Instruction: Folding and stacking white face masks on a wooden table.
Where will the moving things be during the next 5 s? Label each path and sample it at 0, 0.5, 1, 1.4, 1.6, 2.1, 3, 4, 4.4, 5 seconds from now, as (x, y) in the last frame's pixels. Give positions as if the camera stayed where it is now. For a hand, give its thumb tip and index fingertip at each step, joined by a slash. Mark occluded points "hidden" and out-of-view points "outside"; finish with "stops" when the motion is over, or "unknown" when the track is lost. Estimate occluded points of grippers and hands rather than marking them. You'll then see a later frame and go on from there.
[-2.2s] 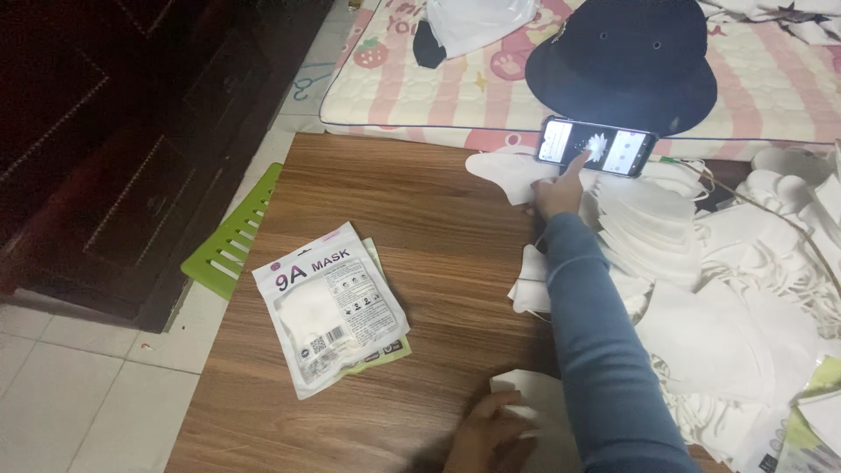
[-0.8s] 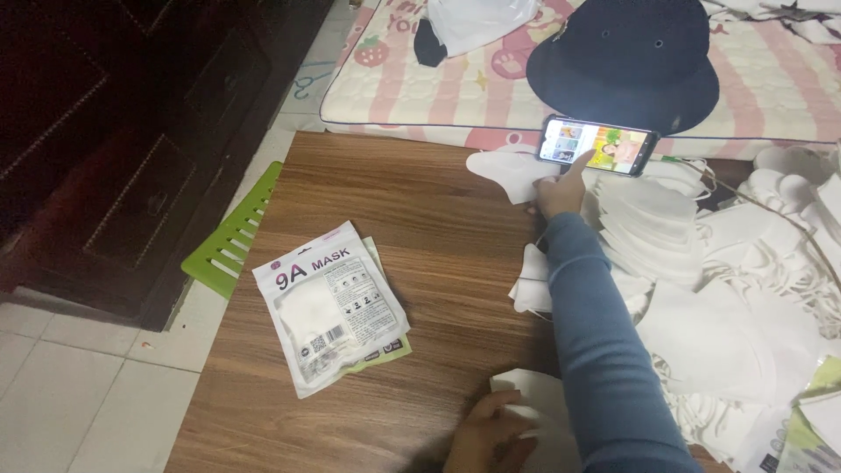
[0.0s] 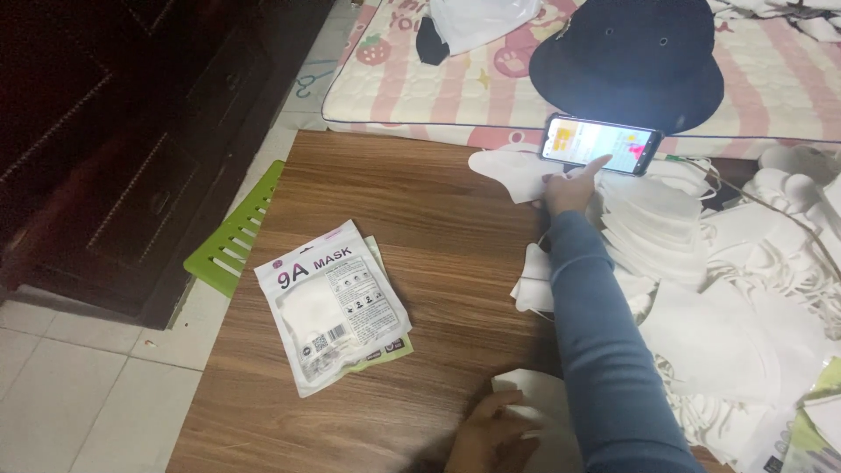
stack of folded white masks: (539, 414) (539, 415) (539, 414) (539, 416) (539, 418) (547, 428) outside (474, 398) (522, 414) (539, 449)
white folded mask: hidden hidden hidden hidden hidden hidden hidden (616, 303) (671, 307) (555, 446)
left hand: (532, 440)/(536, 429) (530, 443)/(532, 429) (531, 442)/(534, 429) (532, 440)/(536, 429) (523, 428)/(520, 403) (522, 443)/(534, 425) (300, 457)/(300, 444) (442, 355)/(418, 338) (493, 368)/(498, 355) (514, 395)/(522, 386)
right hand: (550, 179)/(613, 158) (547, 185)/(590, 145) (546, 189)/(559, 146) (535, 188)/(549, 149) (533, 187)/(548, 154) (490, 213)/(496, 184) (472, 415)/(457, 382) (609, 297)/(620, 280) (674, 324)/(696, 308) (569, 447)/(583, 446)

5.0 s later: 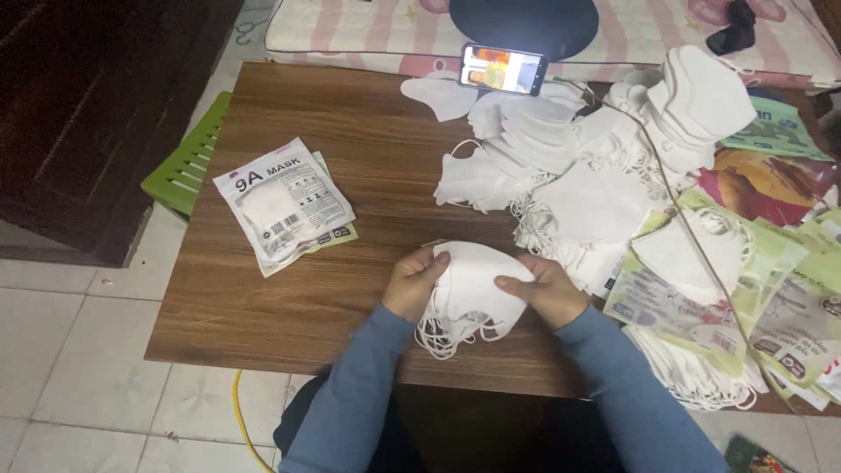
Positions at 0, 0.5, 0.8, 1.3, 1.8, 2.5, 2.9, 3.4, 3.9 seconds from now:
stack of folded white masks: (470, 286) (465, 288) (463, 280) (463, 276) (463, 279) (450, 291) (454, 291) (448, 284) (465, 281)
white folded mask: (481, 282) (471, 285) (469, 270) (468, 266) (468, 269) hidden hidden hidden hidden
white folded mask: (594, 204) (594, 204) (594, 204) (575, 206) (582, 203) (480, 278) (496, 267) (495, 265) (474, 265)
left hand: (451, 252)/(458, 249) (457, 265)/(462, 261) (446, 248)/(455, 244) (442, 246)/(449, 232) (448, 258)/(452, 248) (448, 256)/(452, 249) (454, 263)/(452, 263) (432, 240)/(449, 247) (443, 259)/(450, 263)
right hand: (489, 277)/(500, 280) (475, 282)/(484, 283) (577, 216)/(600, 204) (581, 221)/(608, 192) (604, 206)/(618, 201) (501, 265)/(498, 252) (526, 251)/(530, 243) (513, 245)/(516, 241) (503, 254)/(505, 252)

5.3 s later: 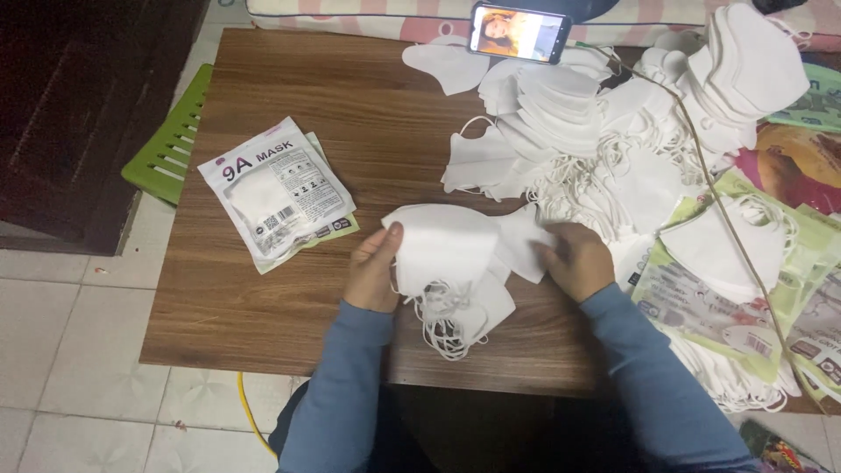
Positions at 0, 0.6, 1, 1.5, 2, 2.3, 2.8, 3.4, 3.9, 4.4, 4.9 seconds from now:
stack of folded white masks: (447, 259) (444, 259) (446, 261) (471, 277) (473, 276) (472, 273) (469, 272) (470, 272) (473, 274) (478, 280) (468, 283)
white folded mask: (523, 243) (520, 226) (515, 255) (477, 269) (479, 268) (477, 263) (476, 262) (477, 263) (480, 265) (485, 273) hidden
white folded mask: hidden hidden hidden hidden hidden hidden hidden hidden hidden (595, 239) (542, 305)
left hand: (401, 222)/(410, 221) (402, 223)/(410, 224) (418, 231)/(423, 233) (450, 244)/(454, 247) (447, 247)/(451, 247) (436, 246)/(441, 237) (435, 245)/(438, 237) (435, 246)/(440, 236) (442, 243)/(446, 244) (454, 253)/(458, 252) (462, 258)/(466, 258)
right hand: (535, 244)/(542, 225) (546, 247)/(539, 238) (546, 249)/(545, 237) (511, 260)/(505, 251) (523, 245)/(531, 249) (646, 210)/(686, 197) (631, 213)/(653, 209) (720, 227)/(755, 164) (591, 244)/(602, 206) (595, 237)/(603, 220) (529, 275)/(535, 258)

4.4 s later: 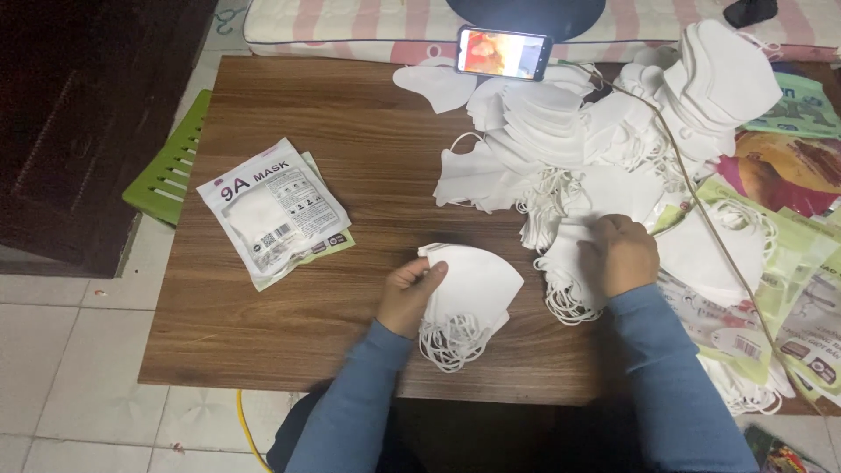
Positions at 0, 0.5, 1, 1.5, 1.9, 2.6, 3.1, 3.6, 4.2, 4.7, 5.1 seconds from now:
stack of folded white masks: (470, 289) (462, 292) (485, 308) (479, 298) (481, 297) (473, 293) (485, 307) (485, 302) (482, 297) stops
white folded mask: (585, 247) (533, 312) (505, 315) (487, 294) (489, 293) (477, 288) hidden hidden hidden hidden hidden
white folded mask: hidden hidden hidden (587, 252) (587, 253) (553, 303) (504, 310) (494, 299) (491, 294) (486, 293) (484, 293)
left hand: (447, 264)/(451, 262) (455, 269)/(458, 268) (477, 288)/(481, 282) (459, 271)/(464, 271) (456, 269)/(460, 269) (456, 270)/(459, 269) (476, 283)/(481, 280) (465, 275)/(470, 275) (457, 269)/(462, 269) stops
right hand: (585, 245)/(592, 228) (520, 283)/(525, 266) (492, 288)/(498, 279) (585, 244)/(594, 221) (592, 252)/(601, 231) (547, 271)/(555, 257) (499, 289)/(506, 280) (532, 255)/(539, 240) (594, 253)/(601, 231) (615, 244)/(610, 234) (601, 241)/(613, 224)

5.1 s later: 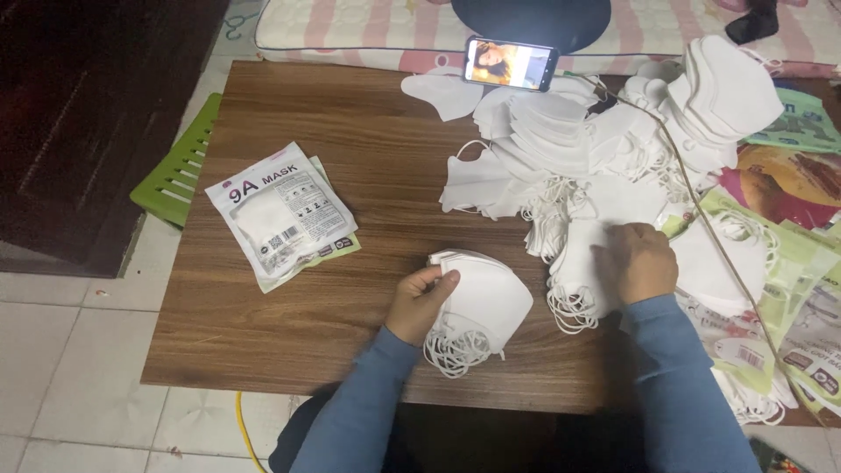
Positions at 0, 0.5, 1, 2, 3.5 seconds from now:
stack of folded white masks: (480, 301) (480, 300) (481, 300) (488, 313) (495, 311)
white folded mask: (590, 260) (589, 265) (574, 291) (500, 310) hidden
left hand: (458, 273)/(462, 274) (458, 271)/(463, 273) (457, 273)/(460, 273) (478, 285)/(480, 282) (483, 286)/(483, 281)
right hand: (603, 249)/(614, 232) (595, 258)/(606, 242) (575, 271)/(583, 252) (496, 300)/(501, 292) (506, 292)/(509, 285)

